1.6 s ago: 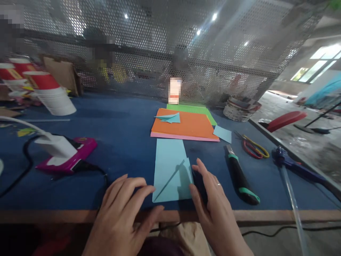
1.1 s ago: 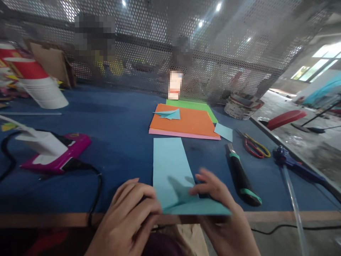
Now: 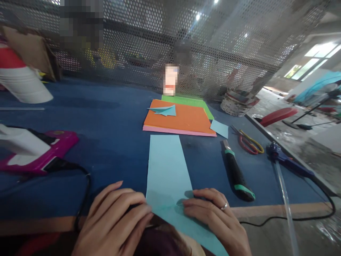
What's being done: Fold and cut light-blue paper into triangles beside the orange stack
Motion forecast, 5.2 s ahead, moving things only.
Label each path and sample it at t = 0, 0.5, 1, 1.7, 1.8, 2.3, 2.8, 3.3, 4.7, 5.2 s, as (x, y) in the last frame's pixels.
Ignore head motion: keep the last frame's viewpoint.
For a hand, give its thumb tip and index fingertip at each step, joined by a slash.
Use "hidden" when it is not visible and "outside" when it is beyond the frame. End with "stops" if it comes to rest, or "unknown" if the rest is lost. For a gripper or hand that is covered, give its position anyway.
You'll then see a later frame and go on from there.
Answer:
light-blue paper sheet: (169, 178) (169, 170) (169, 169) (169, 164) stops
left hand: (142, 209)/(151, 213) (144, 196)/(152, 196) (146, 195)/(155, 196) (151, 192)/(155, 194) (152, 192)/(155, 193) (155, 188)/(150, 194) (156, 187)/(150, 195) (155, 186)/(148, 193) (151, 191)/(164, 183) (150, 192)/(165, 183)
right hand: (196, 220)/(185, 212) (193, 199)/(183, 197) (193, 198)/(185, 198) (190, 189)/(189, 192) (190, 185)/(191, 193) (188, 174)/(192, 191) (185, 176)/(185, 186) (184, 177)/(186, 169) (184, 176)/(185, 164) (184, 175)/(181, 165)

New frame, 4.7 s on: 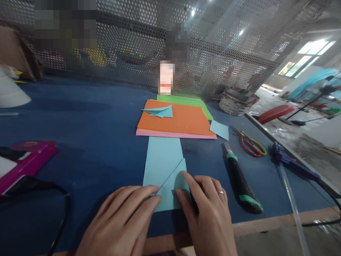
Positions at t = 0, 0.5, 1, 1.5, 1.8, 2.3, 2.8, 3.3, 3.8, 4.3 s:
left hand: (145, 211)/(160, 199) (144, 213)/(161, 200) (144, 213)/(161, 200) (139, 217)/(160, 205) (146, 212)/(159, 190) (142, 216)/(161, 198) (152, 227)/(168, 215) (149, 234)/(165, 216) unknown
right hand: (183, 189)/(184, 173) (184, 188)/(180, 175) (186, 188)/(178, 175) (185, 189)/(179, 174) (184, 189)/(178, 174) (184, 190)/(178, 174) (183, 190)/(175, 181) (171, 200)/(174, 188) (183, 197)/(182, 182) (196, 196)/(189, 185)

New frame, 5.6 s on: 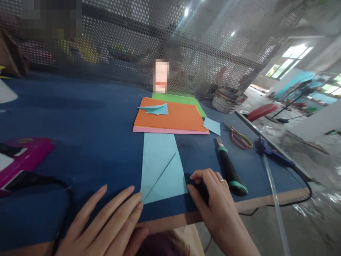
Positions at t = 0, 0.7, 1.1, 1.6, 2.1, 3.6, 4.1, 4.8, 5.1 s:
light-blue paper sheet: (161, 165) (163, 163) (164, 157) (166, 153) (167, 163) (168, 166) (166, 164) stops
black and green utility knife: (229, 169) (228, 162) (242, 174) (236, 220) (239, 233) (239, 230) (237, 243) (232, 254) outside
left hand: (139, 219)/(144, 206) (162, 206)/(163, 179) (172, 194)/(174, 169) (174, 194)/(177, 163) (178, 187)/(180, 159) (183, 189)/(187, 154) (185, 197)/(201, 184) unknown
right hand: (191, 184)/(191, 182) (228, 167)/(233, 156) (244, 177)/(236, 163) (239, 220)/(223, 196) (235, 229)/(218, 207) (238, 228)/(218, 203) (237, 240)/(217, 211) outside/(213, 220) outside/(204, 218)

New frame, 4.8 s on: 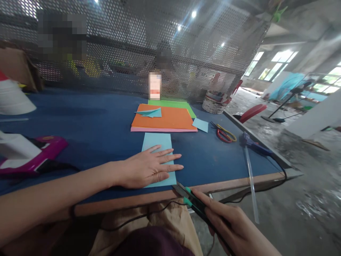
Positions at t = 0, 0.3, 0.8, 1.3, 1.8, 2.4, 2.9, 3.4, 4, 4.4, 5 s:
light-blue paper sheet: (159, 155) (157, 154) hidden hidden hidden hidden hidden hidden hidden (152, 154) (156, 148)
light-blue paper triangle: hidden hidden hidden hidden hidden hidden hidden hidden hidden (166, 180) (165, 170)
black and green utility knife: (201, 208) (196, 212) (192, 212) (188, 213) (183, 214) (177, 216) (172, 213) (167, 212) (166, 211) (166, 218) (210, 148)
right hand: (203, 211)/(190, 189) (198, 214)/(185, 190) (193, 213)/(180, 190) (189, 216)/(177, 191) (184, 216)/(172, 193) (179, 216)/(166, 194) (178, 215)/(163, 193) (174, 213)/(157, 194) (171, 213)/(157, 194) (174, 222)/(154, 199) (216, 159)/(213, 144)

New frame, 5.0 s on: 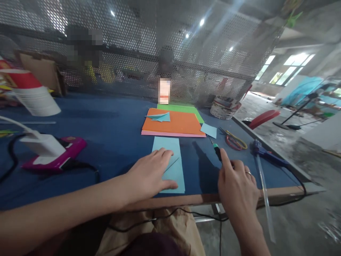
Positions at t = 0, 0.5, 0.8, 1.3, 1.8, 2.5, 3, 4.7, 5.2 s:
light-blue paper sheet: (168, 154) (164, 158) (164, 158) (164, 158) (164, 158) (162, 160) (162, 210) hidden hidden
light-blue paper triangle: (175, 176) (170, 142) (162, 118) stops
black and green utility knife: (220, 155) (212, 158) (217, 165) stops
red and yellow handled scissors: (234, 140) (234, 140) (234, 140) (234, 140) (234, 140) (234, 140) (234, 140) (227, 138) (227, 200)
left hand: (177, 184)/(173, 158) (172, 146)/(175, 134) (165, 115)/(163, 112) (161, 136)/(159, 130) (157, 142)/(154, 134) (161, 143)/(159, 136) (160, 185)/(177, 166) unknown
right hand: (226, 168)/(223, 151) (200, 174)/(199, 160) (174, 185)/(171, 169) (158, 201)/(162, 176) (160, 195)/(162, 175) (161, 189)/(164, 166) (196, 181)/(202, 149) (221, 142)/(221, 135) (213, 211)/(215, 185)

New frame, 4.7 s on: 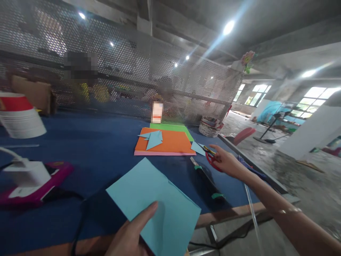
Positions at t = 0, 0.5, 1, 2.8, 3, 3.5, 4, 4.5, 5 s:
light-blue paper sheet: hidden hidden hidden (131, 203) (141, 211) (143, 220) (145, 203) (131, 193) (131, 195)
red and yellow handled scissors: (213, 155) (216, 218) (220, 218) (213, 233) (215, 236) (212, 241) (205, 235) (202, 245) (202, 242)
right hand: (208, 159)/(207, 152) (205, 230)/(204, 202) (204, 216)/(206, 204) (211, 237)/(208, 218) (207, 240)/(209, 222) (188, 243)/(197, 223) (185, 231)/(192, 218) (196, 243)/(197, 225) (192, 242)/(195, 230)

